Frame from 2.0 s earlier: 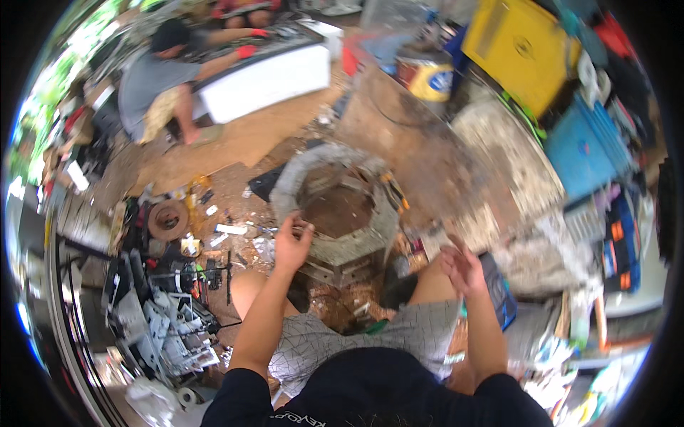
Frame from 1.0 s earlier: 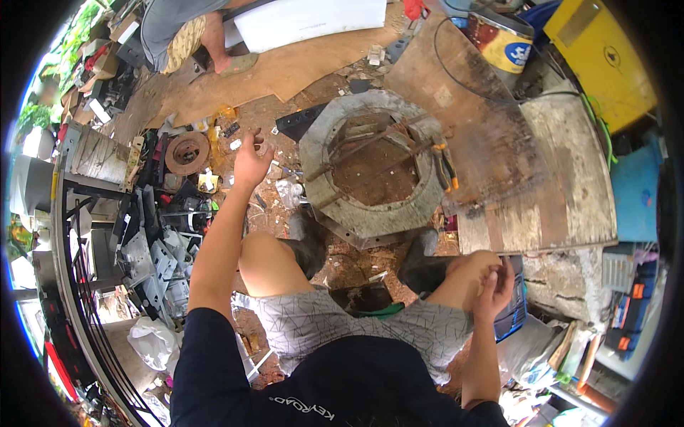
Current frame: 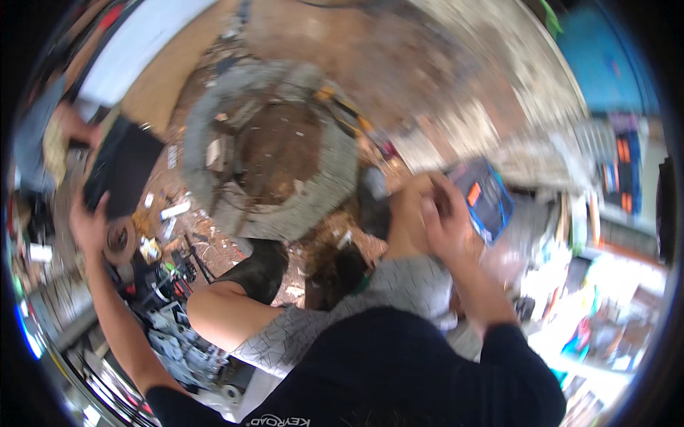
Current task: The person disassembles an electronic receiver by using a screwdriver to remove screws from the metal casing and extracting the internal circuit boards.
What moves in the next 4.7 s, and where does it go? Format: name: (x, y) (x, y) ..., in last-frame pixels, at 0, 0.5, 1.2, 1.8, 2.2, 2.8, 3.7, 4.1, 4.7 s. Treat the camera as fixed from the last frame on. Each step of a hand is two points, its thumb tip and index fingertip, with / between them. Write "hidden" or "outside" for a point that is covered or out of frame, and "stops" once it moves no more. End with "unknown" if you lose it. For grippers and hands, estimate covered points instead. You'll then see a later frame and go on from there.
black electronic receiver box: (123, 168) (225, 204) (265, 198) (270, 200) (289, 187) (296, 192) (300, 202) stops
orange-handled screwdriver: hidden (467, 188) (479, 187) (503, 175) (507, 189) (497, 193) (199, 302) stops
left hand: (102, 197)/(86, 187) (152, 258)/(121, 229) (206, 256)/(170, 216) (270, 212)/(220, 156) (223, 241)/(169, 203) (256, 237)/(217, 209) (275, 254)/(239, 222) stops
right hand: (429, 198)/(438, 174) (460, 194)/(468, 189) (478, 188)/(480, 188) (498, 189)/(491, 175) (502, 205)/(491, 184) (508, 225)/(498, 189) (203, 329)/(186, 305) (199, 330)/(188, 310) (207, 330)/(190, 309)

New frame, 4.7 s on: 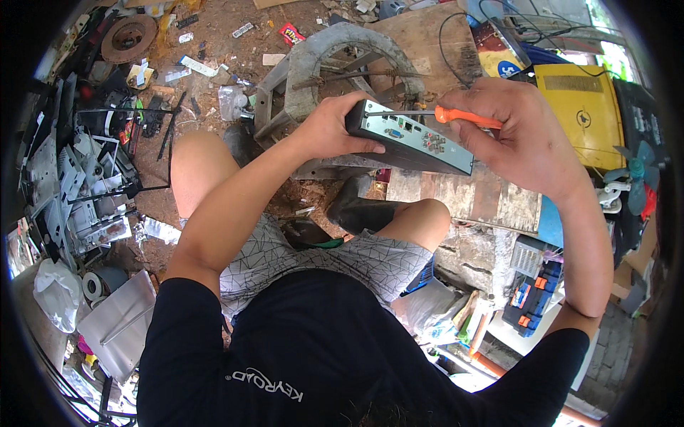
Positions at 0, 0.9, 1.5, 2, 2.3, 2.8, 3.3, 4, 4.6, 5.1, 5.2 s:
orange-handled screwdriver: (441, 113) (403, 107) (406, 102) (424, 96) (421, 92) (423, 100) (423, 96) (427, 103) (425, 95) (436, 81) (455, 58)
right hand: (468, 129)/(450, 111) (451, 114)/(416, 94) (452, 107)/(419, 84) (442, 105)/(418, 46) (445, 103)/(419, 49) (452, 107)/(424, 66) (454, 112)/(430, 68) (453, 112)/(432, 74) (456, 109)/(430, 61) (468, 94)/(450, 66) (482, 83)/(471, 59)

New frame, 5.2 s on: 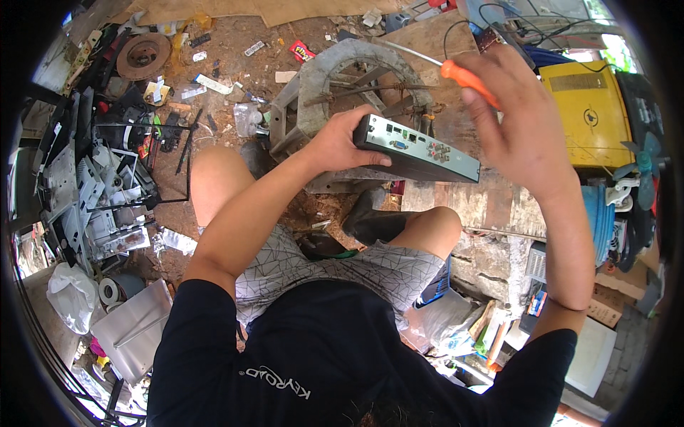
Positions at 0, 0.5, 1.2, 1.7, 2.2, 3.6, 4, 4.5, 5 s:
black electronic receiver box: (418, 151) (401, 135) (402, 147) (414, 157) (412, 154) (421, 156) (409, 153) stops
orange-handled screwdriver: (448, 68) (406, 141) (427, 124) (524, 169) (520, 185) (515, 171) (512, 175) (511, 182) (519, 180)
left hand: (386, 164)/(382, 124) (392, 164)/(393, 124) (390, 164)/(389, 125) (373, 159)/(373, 123) (372, 155)/(370, 123) (380, 162)/(379, 103) (441, 178)/(438, 145) (437, 178)/(440, 153) (443, 180)/(443, 155)
right hand: (475, 90)/(463, 68) (388, 132)/(388, 106) (416, 121)/(412, 98) (526, 181)/(525, 168) (528, 196)/(524, 184) (525, 173)/(517, 159) (520, 179)/(512, 179) (522, 193)/(517, 182) (527, 184)/(519, 180)

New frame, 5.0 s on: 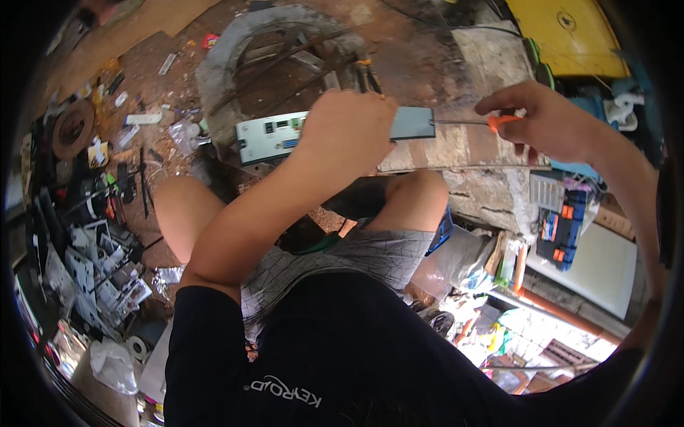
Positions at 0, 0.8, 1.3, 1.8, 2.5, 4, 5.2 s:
black electronic receiver box: (336, 131) (331, 130) (334, 131) (334, 130) (338, 130) (321, 128) (321, 127)
left hand: (389, 145)/(380, 114) (387, 143)/(377, 111) (386, 142)/(374, 111) (383, 141)/(370, 109) (384, 148)/(374, 102) (421, 117)/(417, 106) (419, 116)/(415, 105)
right hand: (505, 130)/(493, 122) (499, 131)/(508, 140) (504, 126)/(482, 93) (502, 119)/(487, 84) (503, 118)/(500, 78) (491, 116)/(494, 81) (498, 121)/(501, 82)

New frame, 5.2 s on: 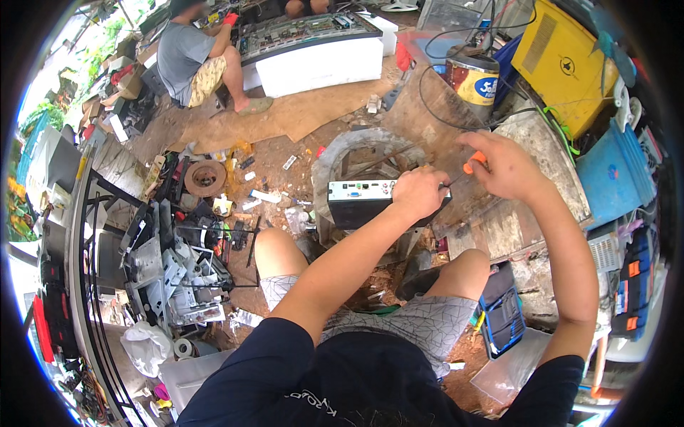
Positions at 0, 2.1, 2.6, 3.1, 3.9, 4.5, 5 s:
black electronic receiver box: (382, 202) (390, 201) (390, 202) (388, 199) (392, 201) stops
orange-handled screwdriver: (470, 165) (404, 172) (405, 173) hidden hidden (383, 169) (385, 167)
left hand: (445, 191)/(443, 185) (374, 210)/(365, 185) (379, 214)/(372, 189) (378, 219)/(374, 190) (392, 208)/(385, 185) (386, 196)/(387, 188) (387, 194)/(383, 188)
right hand: (471, 166)/(465, 140) (422, 171)/(411, 165) (411, 174)/(420, 177) (421, 185)/(414, 177) (398, 171)/(411, 170) (391, 174)/(361, 157) (380, 178)/(365, 155)

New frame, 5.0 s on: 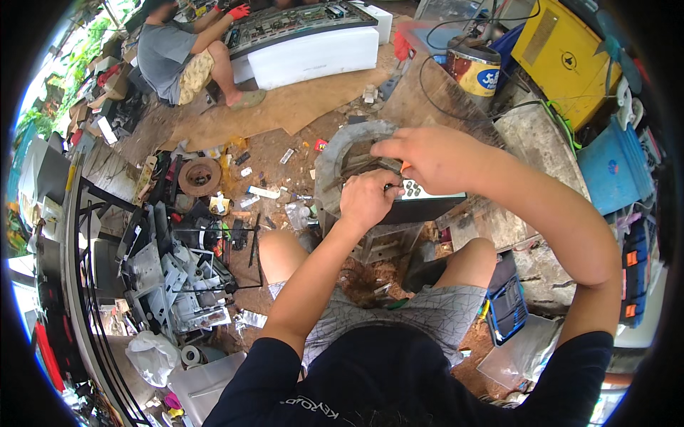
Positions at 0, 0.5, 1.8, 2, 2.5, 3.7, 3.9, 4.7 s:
black electronic receiver box: (408, 200) (407, 203) (407, 202) (406, 203) (406, 203) (422, 201) (413, 180) (372, 196)
orange-handled screwdriver: (405, 168) (409, 169) (410, 168) (407, 158) (498, 196) (489, 240) (486, 239) (482, 239)
left hand: (399, 192)/(395, 185) (397, 192)/(395, 183) (396, 207)/(391, 172) (391, 200)/(388, 171) (391, 188)/(387, 183) (409, 192)/(417, 161) (384, 176)/(388, 138) (326, 180)/(348, 182)
right hand: (400, 179)/(384, 155) (413, 177)/(395, 155) (417, 170)/(402, 152) (413, 166)/(412, 152) (511, 199)/(505, 197) (485, 247)/(482, 232) (484, 246)/(480, 232) (482, 241)/(476, 230)

